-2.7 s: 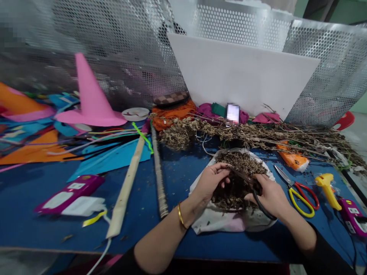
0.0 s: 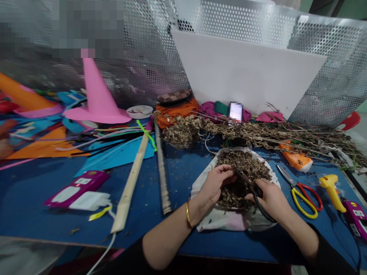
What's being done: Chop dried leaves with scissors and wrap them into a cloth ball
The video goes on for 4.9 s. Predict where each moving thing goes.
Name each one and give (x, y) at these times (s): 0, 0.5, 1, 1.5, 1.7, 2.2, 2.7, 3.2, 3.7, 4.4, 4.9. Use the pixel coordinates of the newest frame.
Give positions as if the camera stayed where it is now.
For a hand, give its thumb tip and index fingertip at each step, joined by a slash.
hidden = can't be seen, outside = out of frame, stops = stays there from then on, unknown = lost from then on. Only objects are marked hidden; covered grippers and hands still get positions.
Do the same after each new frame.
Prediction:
large black-handled scissors: (251, 186) (251, 186) (253, 185) (252, 182) (251, 182) (251, 183) (254, 181) (252, 189) (254, 201) (254, 218) (254, 218)
left hand: (236, 173)/(232, 169) (238, 177)/(235, 175) (238, 174)/(236, 170) (236, 170)/(233, 165) (235, 169)/(234, 164) (225, 161)/(225, 162) (234, 172)/(235, 170) (226, 163)/(227, 162) (227, 163)/(229, 162) (227, 164)/(230, 163) (229, 152)/(230, 152)
right hand: (248, 193)/(254, 191) (247, 194)/(253, 191) (248, 192)/(253, 186) (249, 191)/(254, 182) (250, 193)/(255, 180) (250, 193)/(255, 176) (250, 191)/(254, 180) (253, 197)/(251, 177) (257, 209)/(250, 182) (279, 140)/(276, 138) (294, 148)/(287, 142)

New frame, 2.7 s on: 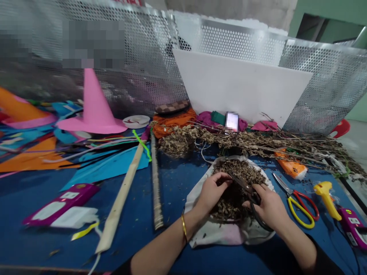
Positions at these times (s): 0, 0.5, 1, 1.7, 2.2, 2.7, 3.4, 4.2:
large black-handled scissors: (248, 190) (248, 200) (250, 213) (250, 237) stops
long dried leafy stalk: hidden hidden hidden (265, 147) (263, 150) (265, 163) (248, 182) (242, 178)
left hand: (230, 181)/(231, 179) (222, 173)/(223, 171) (223, 173)/(225, 171) (224, 174)/(227, 173) (225, 161)/(226, 161) (235, 154)/(233, 155) (224, 173)/(219, 172) (223, 173)/(220, 171)
right hand: (246, 201)/(250, 189) (249, 208)/(247, 186) (254, 220)/(246, 191) (274, 148)/(271, 146) (288, 155)/(281, 150) (303, 176)/(294, 168) (279, 187)/(276, 181) (285, 179)/(282, 175)

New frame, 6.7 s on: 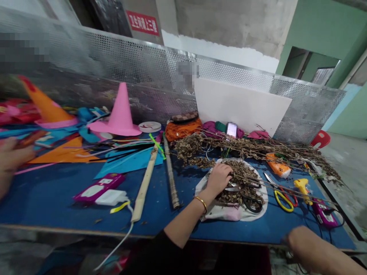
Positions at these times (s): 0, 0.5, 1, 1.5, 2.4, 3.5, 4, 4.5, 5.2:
long dried leafy stalk: (241, 176) (237, 174) (236, 168) (233, 168) (239, 174) (237, 173) (235, 173) (232, 179) (230, 174)
left hand: (231, 176)/(233, 175) (226, 168)/(225, 171) (227, 159)/(224, 159) (221, 161)/(219, 170) (238, 172)/(235, 175) (233, 172)/(235, 175) (231, 170)/(234, 173) (231, 165)/(234, 169) (231, 170)/(235, 175)

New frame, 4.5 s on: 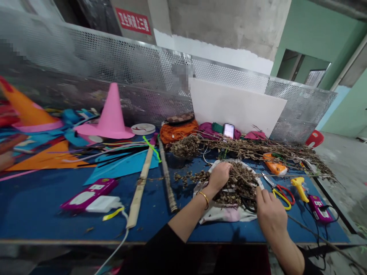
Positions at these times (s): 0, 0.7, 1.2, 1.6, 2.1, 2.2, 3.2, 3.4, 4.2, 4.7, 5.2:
large black-handled scissors: (246, 194) (246, 194) (246, 194) (246, 194) (245, 197) (245, 197) (244, 194) (246, 195) (241, 192) (242, 192) (237, 190)
long dried leafy stalk: (231, 180) (229, 175) (223, 178) (213, 180) (196, 185) (194, 186) (188, 188) (187, 187) (188, 190) stops
left hand: (229, 166)/(233, 170) (230, 171)/(234, 175) (226, 173)/(232, 175) (229, 169)/(231, 173) (224, 173)/(227, 170) (223, 175)/(226, 171) (224, 176)/(222, 173) (224, 177)/(220, 175) (221, 174)/(222, 175) stops
right hand: (262, 197)/(258, 188) (270, 152)/(266, 149) (259, 168)/(261, 172) (259, 166)/(256, 162) (254, 204)/(249, 192) (255, 201)/(251, 190) (254, 198)/(247, 184) (258, 200)/(249, 182) (232, 192)/(238, 192) (231, 191)/(238, 193) (228, 190)/(234, 191)

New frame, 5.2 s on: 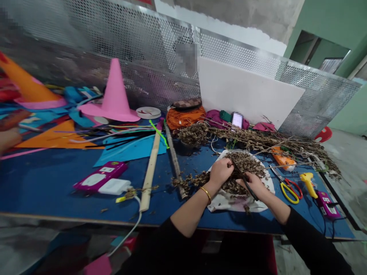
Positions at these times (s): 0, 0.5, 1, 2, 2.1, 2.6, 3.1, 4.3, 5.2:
large black-handled scissors: (246, 182) (266, 179) (254, 193) (259, 191) stops
long dried leafy stalk: (198, 180) (198, 179) (198, 179) (199, 178) (199, 178) (199, 178) (200, 176) (206, 171) (203, 174)
left hand: (230, 165)/(232, 167) (232, 166)/(234, 166) (232, 165)/(233, 165) (231, 167)/(232, 168) (231, 166)/(231, 168) (232, 166)/(232, 167) (238, 163)/(237, 163) (253, 172)/(248, 173) (237, 168)/(238, 169)
right hand: (237, 181)/(243, 182) (259, 186)/(259, 182) (262, 201)/(255, 187) (276, 131)/(275, 131) (279, 128)/(277, 130) (264, 169)/(265, 163) (274, 166)/(273, 166) (284, 171)/(280, 173) (282, 166)/(279, 167)

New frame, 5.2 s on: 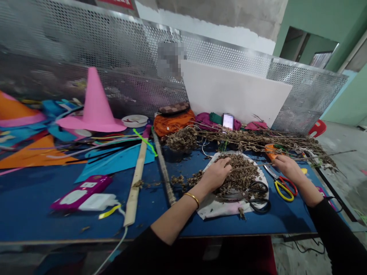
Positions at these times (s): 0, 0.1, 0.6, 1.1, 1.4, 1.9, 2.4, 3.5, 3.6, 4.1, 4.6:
large black-handled scissors: (247, 196) (247, 196) (247, 196) (247, 196) (247, 196) (247, 196) (253, 195) (251, 198) (248, 197) (238, 187) (239, 188)
long dried leafy stalk: (193, 180) (192, 182) (187, 185) (188, 185) (186, 186) (187, 185) (184, 186) (184, 186) (183, 187) (187, 188) (186, 188)
left hand: (229, 170)/(230, 171) (229, 171)/(230, 171) (226, 170)/(226, 171) (228, 170)/(229, 171) (232, 179)/(228, 172) (230, 176)/(228, 173) (226, 171)/(226, 171) (224, 170)/(224, 169) (225, 170)/(224, 169) (228, 172)/(228, 172) (228, 172)/(227, 173)
right hand: (274, 165)/(272, 166) (273, 162)/(271, 164) (248, 208)/(248, 201) (242, 185)/(244, 186) (231, 173)/(231, 174) (230, 173)/(229, 177) (265, 204)/(256, 190) (254, 206)/(251, 192) (247, 203)/(249, 194) (236, 189)/(242, 187) (243, 189)/(241, 185)

